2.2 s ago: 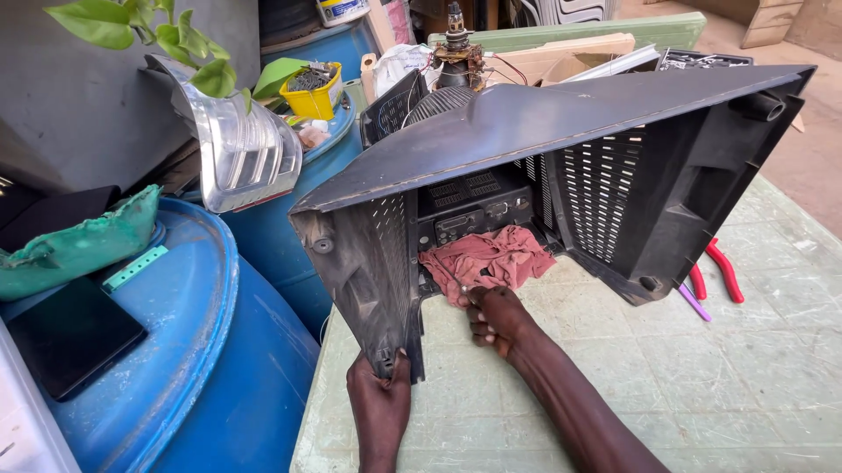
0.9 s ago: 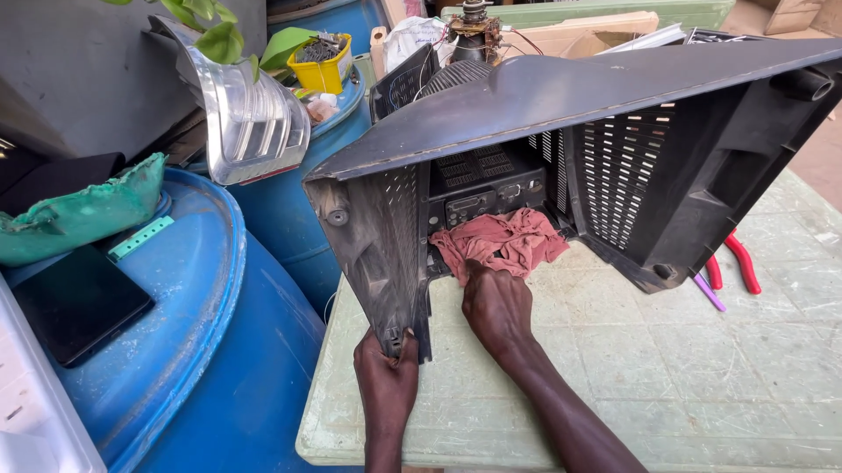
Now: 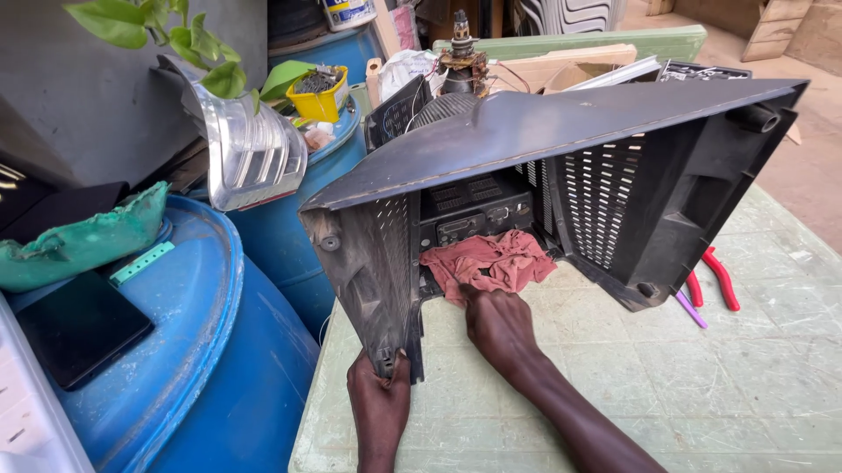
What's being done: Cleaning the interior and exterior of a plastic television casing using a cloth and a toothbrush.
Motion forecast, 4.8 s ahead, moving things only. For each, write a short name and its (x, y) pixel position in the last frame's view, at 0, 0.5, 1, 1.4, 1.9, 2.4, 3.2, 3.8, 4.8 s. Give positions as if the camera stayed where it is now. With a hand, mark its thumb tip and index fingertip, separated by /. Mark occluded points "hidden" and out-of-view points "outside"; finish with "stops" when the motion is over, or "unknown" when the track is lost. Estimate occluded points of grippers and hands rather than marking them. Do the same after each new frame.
black plastic television casing: (516, 201) (517, 198) (510, 197) (503, 201) (501, 199) (493, 196) (501, 202) (498, 206) (504, 196)
clear-handled screwdriver: hidden hidden hidden (489, 305) (478, 318) (473, 329) (450, 332) (468, 336) (571, 337)
left hand: (403, 358)/(399, 363) (403, 357)/(399, 366) (403, 356)/(401, 362) (403, 352)/(400, 361) (402, 353)/(399, 374) (403, 353)/(401, 364) (403, 352)/(402, 380) (399, 360)/(398, 384) (402, 350)/(399, 365)
right hand: (486, 311)/(470, 288) (484, 303)/(465, 285) (489, 294)/(473, 280) (492, 309)/(488, 315) (487, 315)/(468, 304) (488, 325)/(470, 312) (481, 348)/(472, 345) (483, 337)/(472, 327) (455, 326)/(459, 340)

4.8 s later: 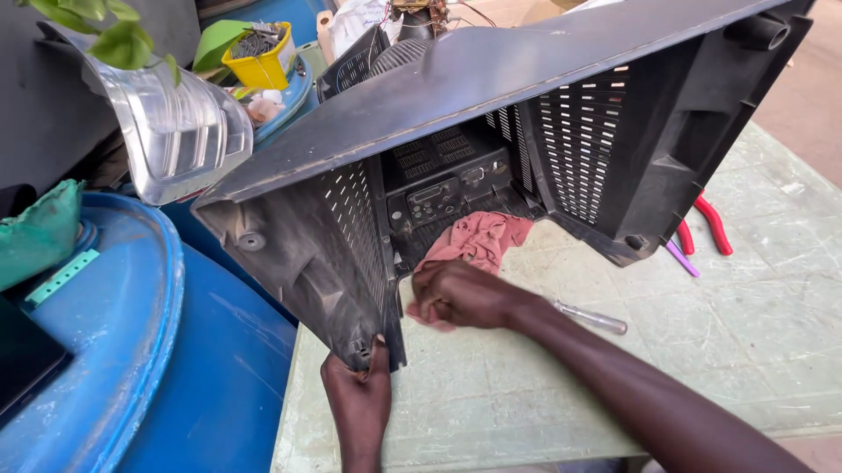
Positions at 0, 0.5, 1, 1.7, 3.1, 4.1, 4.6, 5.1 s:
black plastic television casing: (474, 160) (458, 160) (470, 170) (469, 186) (480, 180) stops
pink cloth: (470, 250) (469, 236) (487, 264) (470, 272) stops
clear-handled screwdriver: (555, 305) (555, 305) (563, 299) (455, 308) (433, 306) (452, 303) (453, 305) (451, 298)
left hand: (381, 340)/(379, 356) (380, 342)/(379, 356) (363, 329)/(321, 322) (355, 342)/(336, 335) (363, 337)/(365, 347) (366, 341)/(371, 366) stops
right hand: (435, 307)/(441, 321) (420, 274)/(406, 269) (574, 332)/(576, 308) (483, 326)/(463, 312) (454, 333)/(444, 321) (475, 324)/(459, 313) (463, 320)/(447, 303) (461, 317)/(449, 300)

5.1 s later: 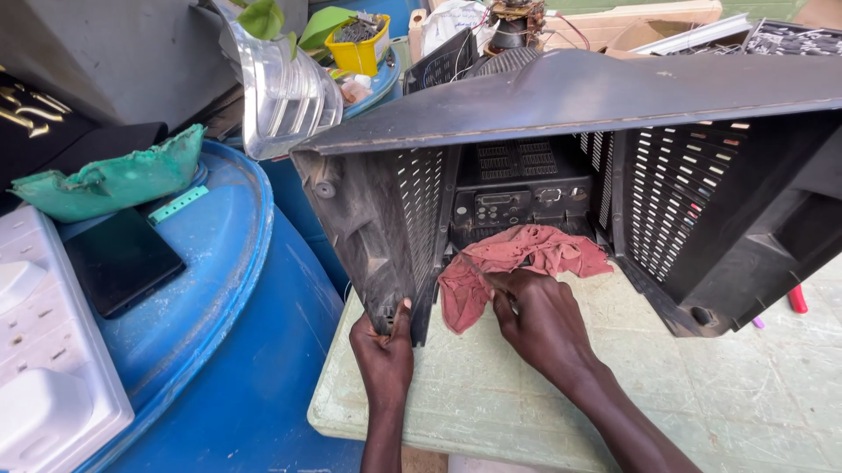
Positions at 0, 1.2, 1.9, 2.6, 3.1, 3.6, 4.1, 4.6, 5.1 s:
clear-handled screwdriver: (492, 286) (525, 308) (501, 296) hidden hidden hidden hidden hidden (473, 282)
left hand: (408, 306)/(411, 324) (411, 334)/(380, 321) (472, 302)/(459, 263) (480, 322)/(459, 266) (482, 321)/(461, 274) (396, 285)/(312, 252) (400, 292)/(370, 300) (403, 291)/(376, 288) (401, 289)/(379, 287)
right hand: (501, 299)/(493, 282) (534, 323)/(524, 303) (512, 310)/(504, 297) (504, 285)/(483, 270) (488, 292)/(485, 281) (494, 280)/(480, 262) (470, 270)/(465, 267) (466, 284)/(463, 279) (492, 302)/(478, 290)

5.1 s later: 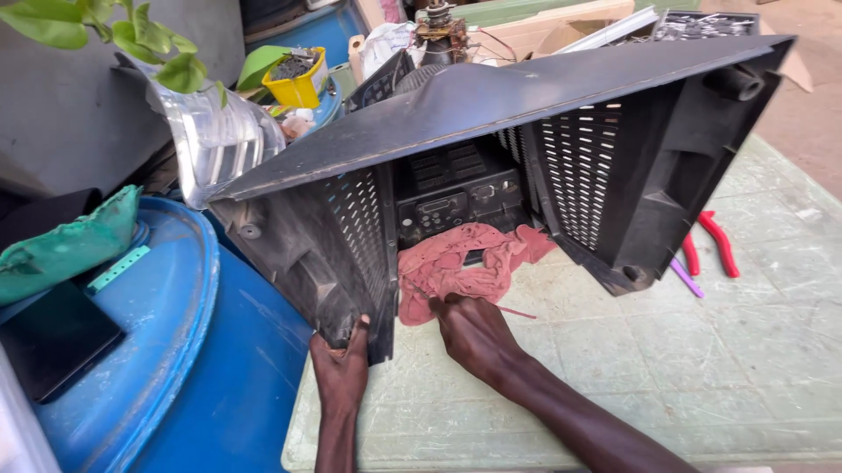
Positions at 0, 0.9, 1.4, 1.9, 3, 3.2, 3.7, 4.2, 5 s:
pink cloth: (466, 264) (459, 285) (457, 286) (457, 284) (458, 284) (455, 284) (460, 280) (460, 280) (478, 270)
clear-handled screwdriver: (432, 298) (434, 335) (434, 342) (430, 347) (424, 339) (431, 346) (571, 308) (629, 296) (719, 278)
left hand: (362, 320)/(340, 321) (364, 327)/(364, 329) (368, 324)/(372, 336) (368, 324)/(373, 340) (369, 324)/(375, 335) (366, 325)/(370, 332) (366, 321)/(346, 321) (364, 311)/(335, 305) (368, 324)/(374, 332)
right hand: (453, 316)/(438, 306) (461, 364)/(442, 335) (453, 368)/(439, 340) (455, 379)/(438, 349) (442, 361)/(432, 344) (442, 365)/(433, 338) (590, 338)/(583, 307) (705, 269)/(720, 255) (415, 265)/(415, 251)

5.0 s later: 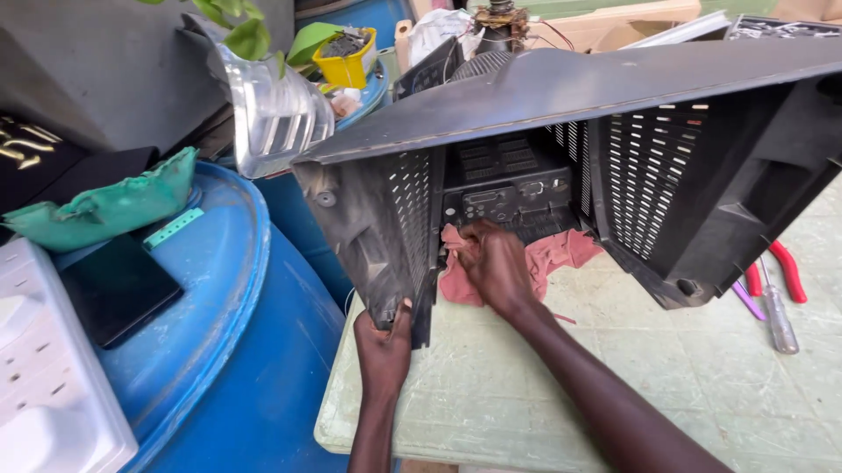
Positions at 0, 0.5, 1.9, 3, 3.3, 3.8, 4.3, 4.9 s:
black plastic television casing: (533, 171) (537, 174) (544, 168) (550, 126) (542, 139) (461, 189) (487, 170) (490, 173)
pink cloth: (520, 264) (490, 279) (496, 303) (585, 358) (609, 358) (643, 347) (664, 315) (622, 318)
left hand: (407, 302)/(410, 311) (411, 304)/(415, 313) (392, 298)/(400, 293) (485, 303)/(508, 282) (510, 309)/(529, 293) (546, 347)/(574, 335) (462, 357)/(404, 323) (444, 358)/(416, 300)
right hand: (458, 251)/(459, 237) (464, 272)/(463, 286) (441, 311)/(438, 321) (579, 304)/(572, 296) (610, 303)/(596, 302) (617, 293)/(616, 277) (650, 255)/(643, 245) (549, 334)/(551, 316)

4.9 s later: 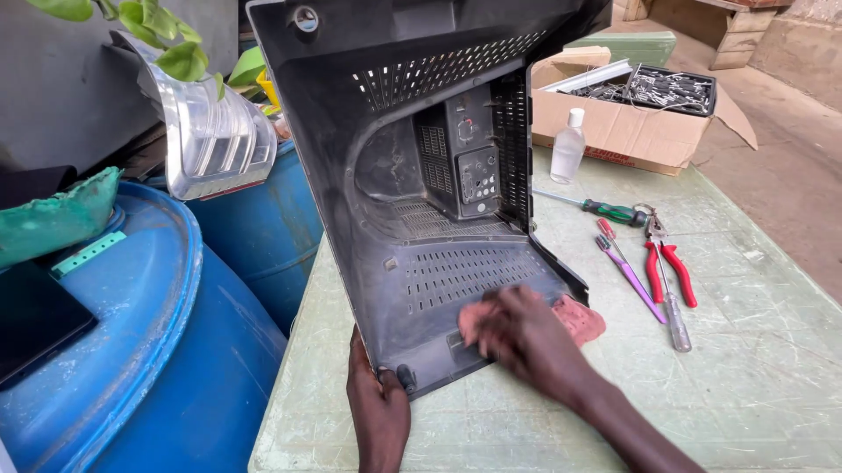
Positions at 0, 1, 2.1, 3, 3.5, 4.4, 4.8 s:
pink cloth: (553, 322) (548, 345) (521, 344) (572, 329) (549, 350) (599, 366) (605, 375)
purple toothbrush: (631, 279) (631, 279) (631, 279) (631, 279) (631, 279) (631, 279) (618, 266)
left hand: (388, 375)/(358, 318) (389, 376)/(358, 321) (392, 376)/(364, 319) (391, 380)/(360, 319) (386, 373)/(361, 313) (389, 363)/(363, 306) (393, 350)/(360, 307)
right hand: (488, 342)/(490, 325) (471, 351)/(463, 345) (468, 376)/(443, 370) (523, 333)/(515, 316) (504, 364)/(487, 332) (544, 366)/(548, 352) (610, 273)/(622, 272)

